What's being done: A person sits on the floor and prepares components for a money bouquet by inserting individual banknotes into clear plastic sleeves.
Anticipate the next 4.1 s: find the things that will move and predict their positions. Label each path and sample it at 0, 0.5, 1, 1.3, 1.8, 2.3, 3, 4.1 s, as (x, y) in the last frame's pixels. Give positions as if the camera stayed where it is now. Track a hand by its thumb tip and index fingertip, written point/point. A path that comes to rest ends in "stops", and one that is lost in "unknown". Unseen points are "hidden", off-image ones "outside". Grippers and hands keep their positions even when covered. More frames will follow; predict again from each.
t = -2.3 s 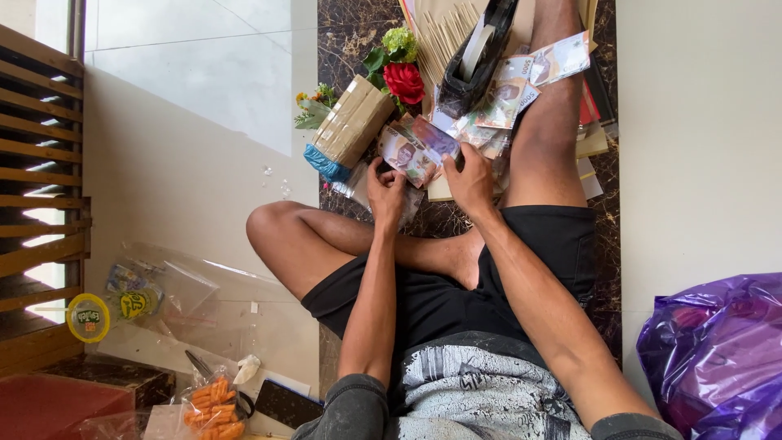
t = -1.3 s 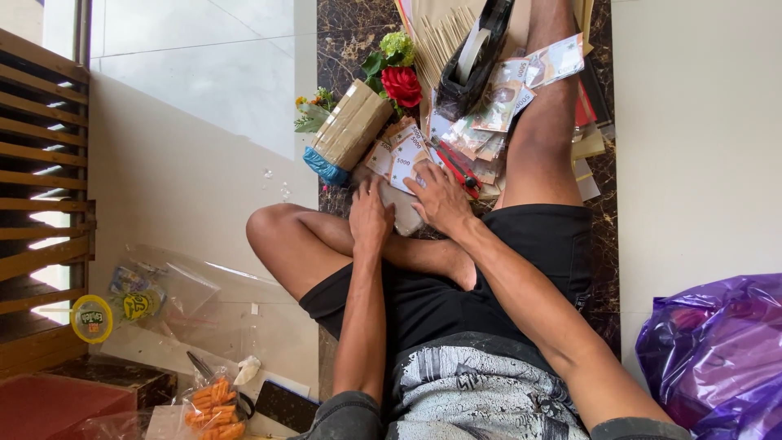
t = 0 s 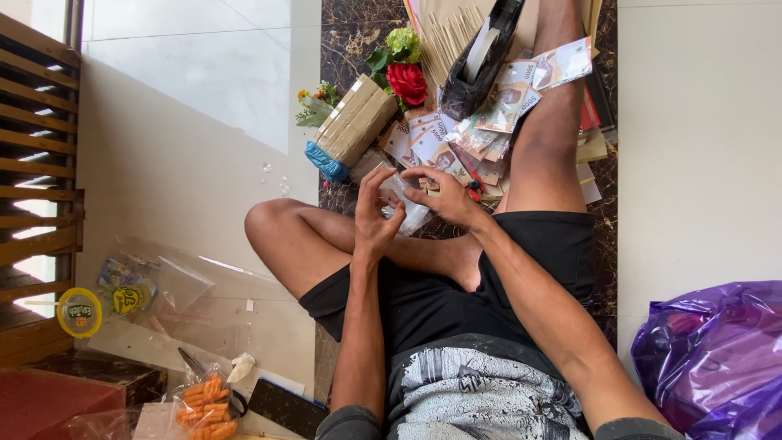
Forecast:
clear plastic sleeve: (404, 204) (413, 208) (411, 208) (409, 207) (402, 207) (397, 203) (400, 199) (387, 172)
left hand: (401, 202)/(390, 169) (404, 188)/(408, 182) (396, 181)/(399, 180) (393, 181)/(395, 180) (381, 177)/(387, 174) (364, 176)/(372, 172) (348, 178)/(354, 171) (396, 182)/(406, 181)
right hand: (401, 193)/(399, 172) (411, 188)/(411, 181) (438, 181)/(444, 163) (440, 175)/(443, 165) (410, 214)/(405, 202) (411, 225)/(399, 204) (434, 204)/(422, 196) (412, 199)/(415, 193)

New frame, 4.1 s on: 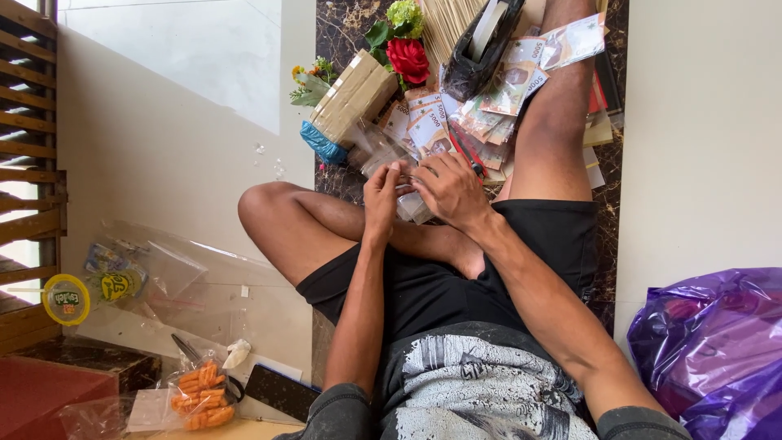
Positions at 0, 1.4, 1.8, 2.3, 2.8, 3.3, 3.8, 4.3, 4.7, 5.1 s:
clear plastic sleeve: (386, 154) (391, 144) (417, 166) (408, 192) stops
right hand: (412, 182)/(415, 176) (440, 164)/(444, 152) (435, 168)/(437, 165) (399, 229)/(409, 221) (402, 229)/(408, 222) (400, 229)/(405, 221) (398, 232)/(403, 223) (398, 233)/(402, 225) (401, 225)/(406, 216) (403, 229)/(407, 218)

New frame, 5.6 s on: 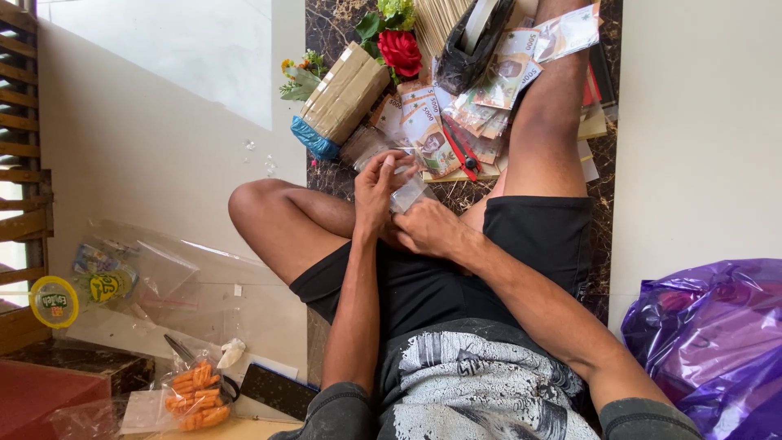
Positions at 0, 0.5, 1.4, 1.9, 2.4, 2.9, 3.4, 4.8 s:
left hand: (389, 156)/(400, 150) (402, 163)/(413, 157) (392, 161)/(403, 155) (405, 164)/(417, 160) (400, 161)/(411, 157) (411, 169)/(422, 164) (415, 172)/(426, 168) (403, 164)/(415, 159)

